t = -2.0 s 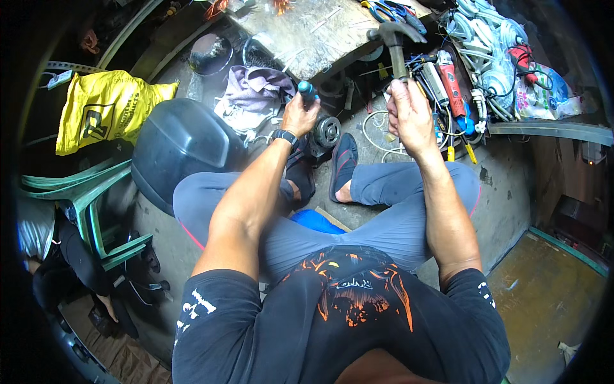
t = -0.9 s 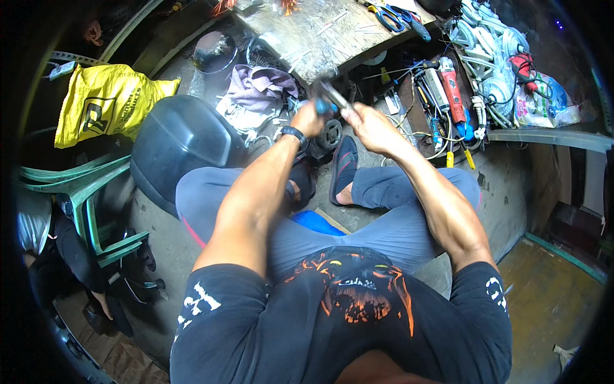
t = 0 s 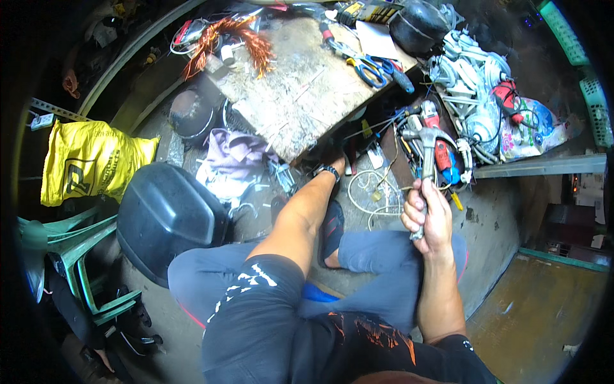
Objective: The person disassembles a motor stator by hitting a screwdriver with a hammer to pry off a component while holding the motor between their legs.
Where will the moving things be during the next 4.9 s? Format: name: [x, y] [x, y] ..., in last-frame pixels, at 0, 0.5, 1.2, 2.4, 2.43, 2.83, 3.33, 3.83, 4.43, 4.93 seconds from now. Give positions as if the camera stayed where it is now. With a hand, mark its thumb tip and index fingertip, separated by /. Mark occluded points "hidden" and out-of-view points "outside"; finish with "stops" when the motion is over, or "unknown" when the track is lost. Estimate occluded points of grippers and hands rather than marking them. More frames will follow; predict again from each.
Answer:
claw hammer: [427, 165] [426, 177] [413, 181] [356, 191] [352, 193] [316, 190] [271, 169] [293, 156] [289, 183] [296, 189]
blue-handled screwdriver: [338, 172] [352, 170] [284, 185] [269, 183] [271, 184] [273, 186] [272, 188] [262, 186] [279, 180] [279, 191]
left hand: [343, 159]/[342, 153] [345, 174]/[343, 171] [287, 201]/[279, 195] [288, 191]/[279, 186] [288, 191]/[278, 186] [291, 189]/[276, 184] [287, 190]/[276, 187] [279, 189]/[269, 186] [292, 182]/[281, 179] [291, 182]/[279, 179]
right hand: [430, 181]/[419, 186] [431, 197]/[419, 200] [408, 198]/[393, 205] [362, 219]/[359, 210] [357, 221]/[355, 209] [326, 217]/[332, 201] [287, 197]/[300, 188] [295, 195]/[309, 189] [295, 202]/[308, 195] [305, 193]/[322, 188]

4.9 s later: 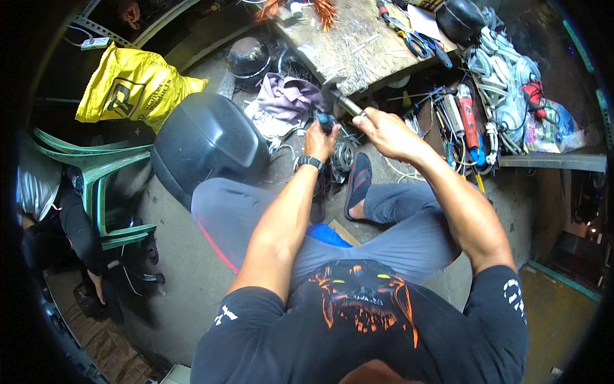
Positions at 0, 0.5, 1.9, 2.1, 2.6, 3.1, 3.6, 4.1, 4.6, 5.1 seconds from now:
claw hammer: [350, 106] [365, 88] [372, 70] [358, 91] [353, 84] [354, 67] [381, 81] [360, 98] [393, 82] [392, 84]
blue-handled screwdriver: [325, 123] [320, 106] [327, 102] [332, 100] [325, 101] [327, 104] [323, 99] [327, 107] [335, 162] [321, 146]
left hand: [338, 116]/[327, 113] [337, 113]/[323, 109] [339, 109]/[326, 105] [341, 108]/[330, 102] [339, 108]/[328, 100] [338, 108]/[327, 101] [337, 108]/[324, 101] [339, 114]/[327, 108] [334, 172]/[317, 162] [327, 159]/[309, 152]
right hand: [358, 108]/[371, 112] [368, 103]/[373, 113] [373, 86]/[380, 97] [361, 98]/[373, 102] [360, 87]/[370, 94] [360, 77]/[371, 84] [381, 98]/[386, 108] [363, 114]/[370, 118] [388, 99]/[382, 108] [388, 100]/[383, 109]

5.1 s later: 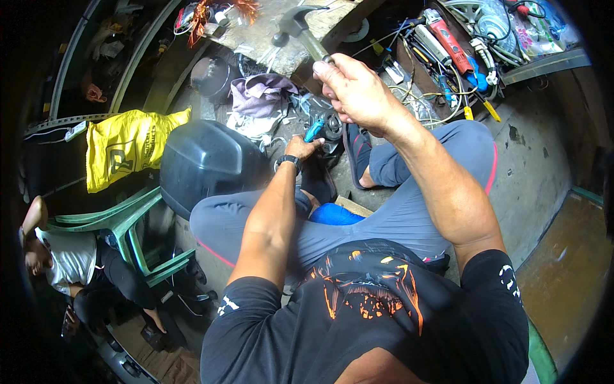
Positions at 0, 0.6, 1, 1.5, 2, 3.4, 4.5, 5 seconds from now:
claw hammer: [316, 49] [323, 46] [327, 50] [368, 29] [382, 49] [317, 103] [320, 100] [323, 91]
blue-handled screwdriver: [313, 132] [311, 122] [323, 117] [315, 98] [314, 101] [299, 113] [305, 109] [310, 104]
left hand: [321, 143]/[305, 142] [326, 137]/[320, 139] [327, 127]/[310, 121] [325, 110]/[324, 98] [322, 110]/[322, 99] [309, 118]/[307, 112] [310, 118]/[313, 102] [316, 114]/[314, 101]
right hand: [316, 68]/[323, 78] [326, 65]/[330, 78] [325, 66]/[333, 77] [361, 44]/[357, 61] [378, 68]/[379, 80] [325, 119]/[336, 114] [327, 115]/[338, 110] [331, 107]/[341, 103]

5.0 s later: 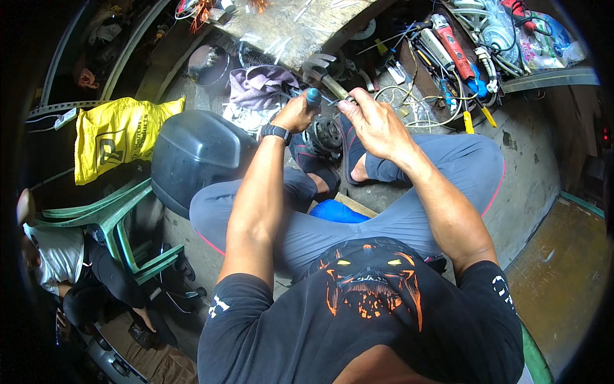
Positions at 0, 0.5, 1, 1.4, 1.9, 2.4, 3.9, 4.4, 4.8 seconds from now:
claw hammer: [335, 87] [365, 48] [352, 81] [358, 91] [380, 79] [354, 82] [370, 76] [360, 101] [373, 78]
blue-handled screwdriver: [312, 100] [317, 96] [322, 94] [326, 86] [317, 94] [320, 92] [333, 88] [317, 96] [301, 94]
left hand: [317, 110]/[315, 97] [319, 109]/[318, 97] [325, 108]/[325, 97] [324, 100]/[324, 90] [323, 104]/[319, 94] [320, 105]/[320, 92] [328, 101]/[327, 87] [321, 107]/[321, 93] [306, 105]/[305, 92]
right hand: [343, 105]/[351, 101] [365, 72]/[373, 75] [359, 96]/[365, 97] [374, 98]/[378, 97] [378, 98]/[380, 111] [357, 100]/[365, 107] [377, 87]/[381, 94] [362, 110]/[371, 114] [372, 99]/[373, 111]

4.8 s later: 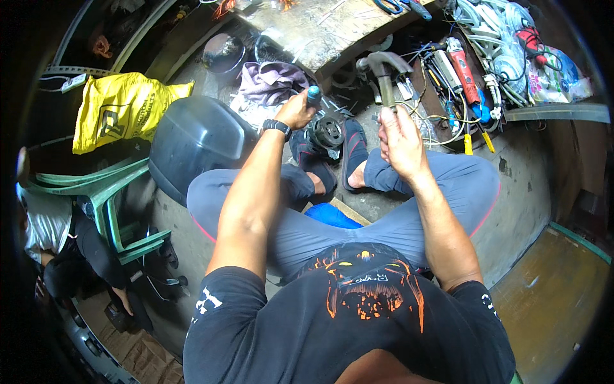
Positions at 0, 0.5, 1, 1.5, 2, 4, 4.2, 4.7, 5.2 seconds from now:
claw hammer: [387, 91] [335, 97] [310, 20] [292, 20] [328, 40] [342, 74] [344, 84] [354, 57] [383, 54]
blue-handled screwdriver: [312, 97] [310, 108] [306, 103] [306, 105] [294, 96] [326, 91] [327, 92] [326, 94] [312, 90]
left hand: [314, 108]/[316, 95] [316, 114]/[315, 105] [310, 111]/[309, 103] [310, 111]/[308, 102] [304, 105]/[298, 97] [323, 105]/[325, 91] [325, 106]/[326, 94] [323, 107]/[324, 97] [313, 103]/[315, 92]
right hand: [383, 111]/[382, 123] [339, 113]/[351, 119] [311, 45]/[313, 56] [303, 55]/[315, 65] [331, 65]/[335, 77] [346, 90]/[354, 101] [347, 98]/[355, 107] [364, 76]/[364, 88] [377, 78]/[373, 84]

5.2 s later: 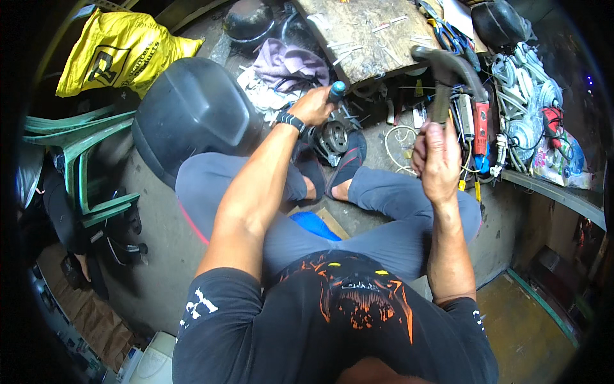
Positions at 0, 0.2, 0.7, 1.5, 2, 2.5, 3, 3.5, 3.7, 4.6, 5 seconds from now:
claw hammer: [440, 104] [418, 113] [372, 116] [475, 124] [409, 104] [389, 128] [406, 123] [427, 124] [444, 126] [380, 129] [387, 121]
blue-handled screwdriver: [336, 93] [337, 97] [341, 105] [332, 104] [329, 98] [318, 106] [299, 126] [298, 91] [327, 95] [335, 110] [340, 104]
left hand: [331, 107]/[338, 96] [330, 109]/[338, 96] [336, 114]/[344, 104] [329, 113]/[335, 107] [332, 107]/[330, 101] [319, 120]/[311, 113] [312, 135]/[308, 138] [311, 103]/[307, 101] [339, 107]/[335, 101] [336, 120]/[344, 108] [339, 116]/[345, 105]
right hand: [426, 126]/[416, 127] [412, 133]/[404, 139] [374, 133]/[379, 140] [400, 126]/[404, 121] [387, 125]/[391, 115] [382, 150]/[383, 152] [400, 149]/[396, 149] [418, 146]/[406, 156] [434, 145]/[417, 148] [384, 152]/[384, 144] [387, 143]/[387, 138]

